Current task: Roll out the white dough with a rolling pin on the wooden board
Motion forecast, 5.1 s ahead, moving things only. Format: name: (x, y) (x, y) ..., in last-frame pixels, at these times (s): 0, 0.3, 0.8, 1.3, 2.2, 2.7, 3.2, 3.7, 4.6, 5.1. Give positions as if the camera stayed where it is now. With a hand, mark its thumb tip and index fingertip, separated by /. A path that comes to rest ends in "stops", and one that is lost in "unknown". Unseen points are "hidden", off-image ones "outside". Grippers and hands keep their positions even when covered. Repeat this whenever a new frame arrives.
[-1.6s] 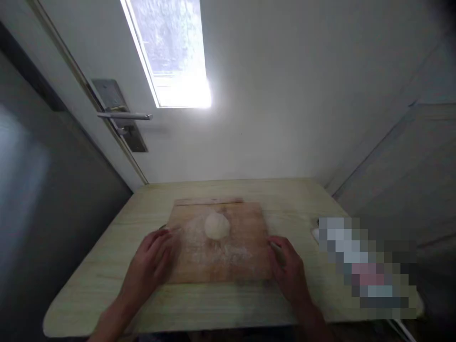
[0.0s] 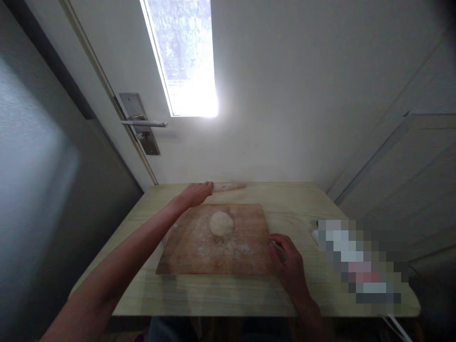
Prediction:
wooden rolling pin: (212, 188) (200, 181) (200, 214) (206, 217) (205, 219) (204, 220) (204, 220) (204, 220) (203, 222) (209, 209)
white dough: (222, 224) (222, 224) (222, 224) (222, 224) (222, 224) (222, 224) (222, 224) (221, 224) (216, 232) (216, 232)
left hand: (211, 194)/(210, 191) (199, 189)/(198, 181) (197, 225)/(196, 219) (201, 228)/(200, 223) (197, 231)/(199, 219) (196, 233)/(197, 219) (220, 240)/(222, 214) (216, 235)/(221, 213) (191, 237)/(193, 230) (190, 220)/(192, 216)
right hand: (274, 245)/(270, 239) (273, 246)/(270, 240) (274, 246)/(270, 240) (274, 246)/(269, 239) (272, 247)/(268, 242) (249, 235)/(245, 229) (224, 230)/(223, 211) (222, 239)/(221, 210) (226, 212)/(217, 212) (239, 203)/(232, 204)

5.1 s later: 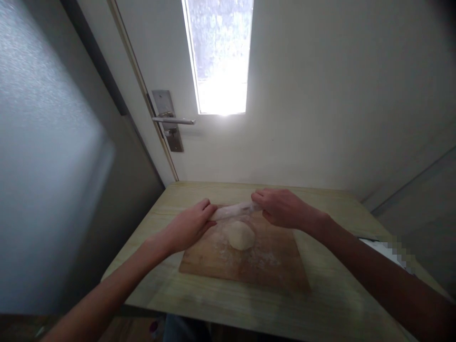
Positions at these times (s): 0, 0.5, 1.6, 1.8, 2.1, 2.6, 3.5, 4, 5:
wooden rolling pin: (234, 211) (232, 226) (234, 253) (233, 246) (232, 237) (231, 225) (236, 242) (232, 222) (233, 232)
left hand: (215, 221)/(216, 217) (228, 233)/(214, 234) (221, 262)/(211, 255) (224, 253)/(213, 252) (218, 252)/(218, 249) (211, 245)/(207, 235) (227, 251)/(217, 242) (227, 224)/(217, 230) (221, 237)/(213, 234)
right hand: (267, 207)/(259, 208) (247, 217)/(256, 227) (255, 241)/(260, 247) (252, 232)/(260, 244) (248, 223)/(255, 236) (242, 213)/(251, 229) (256, 231)/(259, 236) (248, 212)/(251, 218) (252, 226)/(253, 231)

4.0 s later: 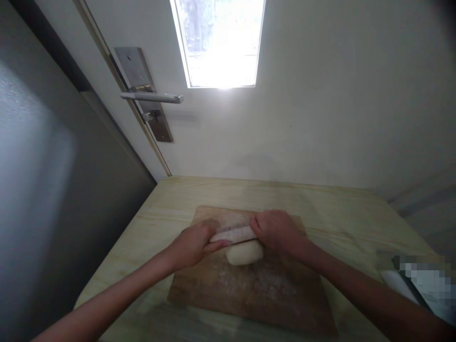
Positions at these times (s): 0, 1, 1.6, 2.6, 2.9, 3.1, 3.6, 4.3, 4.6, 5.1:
wooden rolling pin: (234, 235) (236, 250) (238, 267) (240, 220) (271, 218) (282, 219) (270, 223) (260, 266) (259, 259) (253, 243)
white dough: (244, 248) (244, 248) (244, 248) (244, 248) (245, 262) (249, 252) (258, 258) stops
left hand: (229, 242)/(216, 244) (221, 258)/(211, 249) (220, 270)/(211, 267) (218, 292)/(227, 276) (245, 287)/(257, 259) (257, 271)/(256, 246) (270, 283)/(270, 254) (239, 267)/(231, 266) (241, 249)/(230, 259) (241, 238)/(233, 238)
right hand: (255, 221)/(259, 227) (262, 245)/(262, 248) (265, 262)/(265, 264) (260, 228)/(260, 243) (281, 228)/(283, 254) (290, 228)/(292, 257) (287, 232)/(278, 250) (286, 258)/(286, 262) (281, 246)/(286, 261) (267, 230)/(283, 255)

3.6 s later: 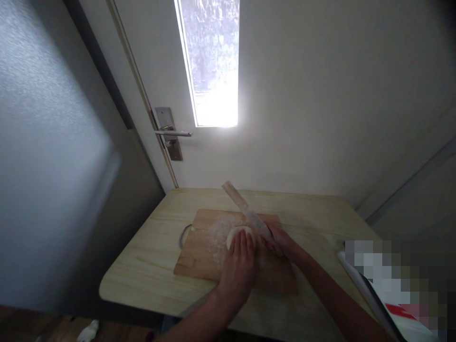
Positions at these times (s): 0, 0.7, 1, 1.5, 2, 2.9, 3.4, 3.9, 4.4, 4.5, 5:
wooden rolling pin: (252, 217) (242, 246) (242, 242) (240, 234) (241, 245) (241, 237) (242, 237) (241, 229) stops
left hand: (250, 258)/(251, 238) (226, 244)/(222, 248) (228, 232)/(221, 245) (231, 229)/(225, 232) (225, 238)/(220, 244) (226, 224)/(218, 236) (227, 225)/(218, 238) (228, 215)/(221, 228) (226, 221)/(218, 233) stops
right hand: (262, 222)/(258, 237) (260, 238)/(263, 246) (258, 232)/(264, 246) (250, 224)/(262, 241) (258, 238)/(261, 243) (255, 226)/(261, 238) (257, 228)/(265, 242) (253, 219)/(257, 230) stops

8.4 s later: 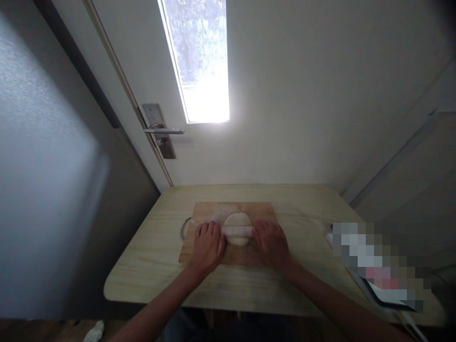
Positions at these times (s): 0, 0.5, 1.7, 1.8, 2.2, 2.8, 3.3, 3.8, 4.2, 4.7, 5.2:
wooden rolling pin: (237, 231) (237, 240) (251, 213) (251, 214) (238, 220) (239, 222) (238, 226) (238, 230) (236, 237) (237, 231) (236, 223)
left hand: (223, 235)/(221, 233) (224, 250)/(220, 236) (231, 222)/(226, 235) (229, 229)/(224, 242) (218, 207)/(217, 203) (225, 209)/(218, 221) (220, 215)/(217, 226) (222, 224)/(219, 230) (222, 240)/(219, 235) (222, 226)/(216, 236) (223, 212)/(216, 224)
right hand: (254, 229)/(254, 230) (254, 244)/(254, 234) (261, 223)/(261, 233) (260, 224)/(261, 234) (255, 228)/(259, 229) (252, 213)/(254, 225) (256, 220)/(261, 229) (256, 227)/(261, 231) (257, 237)/(257, 235) (254, 224)/(259, 232) (252, 219)/(255, 226)

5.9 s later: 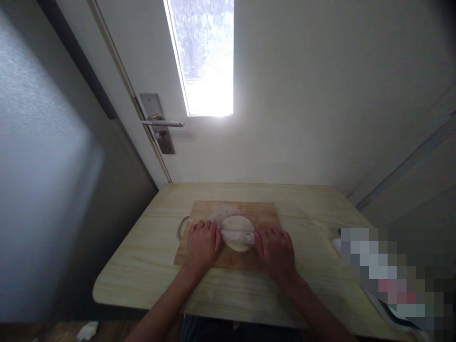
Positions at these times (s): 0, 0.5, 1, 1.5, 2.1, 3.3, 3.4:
wooden rolling pin: (238, 237) (238, 236) (239, 227) (238, 228) (238, 237) stops
left hand: (219, 229)/(217, 234) (219, 227)/(216, 235) (222, 213)/(215, 225) (220, 216)/(214, 225) (218, 230)/(217, 236) (220, 225)/(216, 232) (219, 231)/(215, 236)
right hand: (259, 235)/(258, 236) (258, 230)/(259, 237) (255, 219)/(257, 226) (256, 219)/(260, 229) (257, 232)/(257, 235) (256, 229)/(257, 233) (256, 234)/(256, 235)

